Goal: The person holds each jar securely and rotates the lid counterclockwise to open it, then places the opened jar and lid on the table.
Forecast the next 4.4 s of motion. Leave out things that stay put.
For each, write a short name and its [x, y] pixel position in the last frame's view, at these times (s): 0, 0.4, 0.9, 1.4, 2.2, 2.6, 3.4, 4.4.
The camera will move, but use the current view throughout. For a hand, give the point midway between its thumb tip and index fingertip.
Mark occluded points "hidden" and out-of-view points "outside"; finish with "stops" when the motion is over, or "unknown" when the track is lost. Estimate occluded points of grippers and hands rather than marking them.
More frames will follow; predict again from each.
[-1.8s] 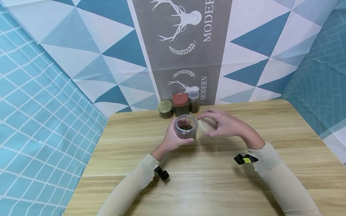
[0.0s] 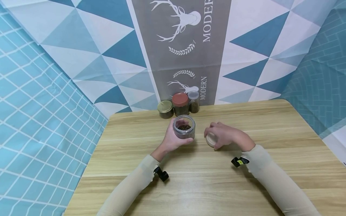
wide clear jar: [184, 128] [185, 128] [184, 127] [185, 130] [189, 136] stops
left hand: [185, 130] [185, 129] [185, 128] [186, 131] [189, 138] stops
right hand: [207, 144] [207, 145] [205, 139] [206, 132] [206, 129] [206, 128] [205, 128] [200, 119]

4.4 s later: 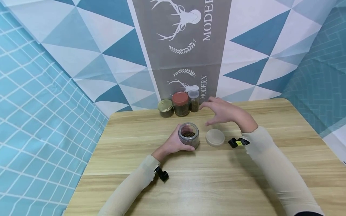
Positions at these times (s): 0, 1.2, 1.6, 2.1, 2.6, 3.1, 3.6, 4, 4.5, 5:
left hand: [189, 137] [175, 120] [171, 119] [171, 119] [172, 118] [171, 118] [172, 120] stops
right hand: [200, 118] [195, 99] [192, 92] [189, 92] [188, 95] [188, 98] [188, 100] [190, 100] [190, 101] [189, 96]

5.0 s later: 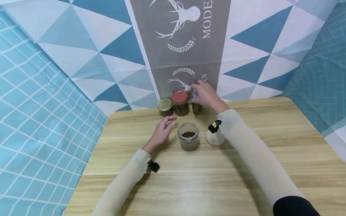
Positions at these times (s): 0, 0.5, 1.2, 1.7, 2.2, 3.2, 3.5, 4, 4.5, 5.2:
slim clear spice jar: [197, 106] [197, 103] [197, 103] [196, 104] [192, 109] [182, 115] [182, 116] [181, 117] stops
small translucent cap: [195, 94] [197, 92] [203, 93] [207, 97] [204, 102] [191, 111] [190, 112] [188, 114] stops
left hand: [172, 120] [171, 120] [170, 117] [170, 116] [177, 114] [184, 115] [184, 116] [182, 118] [182, 118] [178, 118]
right hand: [189, 96] [191, 94] [196, 94] [198, 97] [195, 103] [182, 112] [182, 112] [179, 116] [180, 116] [183, 110]

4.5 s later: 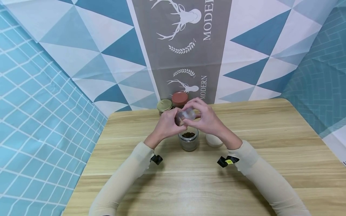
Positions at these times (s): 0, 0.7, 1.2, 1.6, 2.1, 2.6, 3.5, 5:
left hand: [182, 119] [179, 119] [181, 120] [183, 122] [183, 123] [181, 124] [184, 122] [186, 126]
right hand: [180, 116] [184, 111] [183, 116] [183, 119] [184, 119] [186, 110] [185, 117] [185, 122]

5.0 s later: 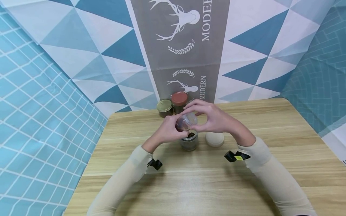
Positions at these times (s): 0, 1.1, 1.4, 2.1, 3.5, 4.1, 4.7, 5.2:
left hand: [185, 126] [181, 122] [182, 123] [182, 123] [180, 127] [179, 122] [182, 121] [184, 126]
right hand: [184, 122] [184, 115] [182, 120] [182, 120] [185, 119] [184, 112] [183, 118] [184, 122]

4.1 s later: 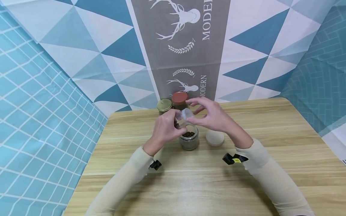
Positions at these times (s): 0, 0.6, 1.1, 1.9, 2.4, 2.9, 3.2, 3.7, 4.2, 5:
left hand: [179, 121] [182, 120] [184, 125] [185, 127] [182, 125] [182, 123] [183, 123] [184, 127] stops
right hand: [184, 111] [184, 117] [184, 121] [184, 123] [187, 112] [185, 115] [184, 119] [185, 121] [184, 123] [183, 124]

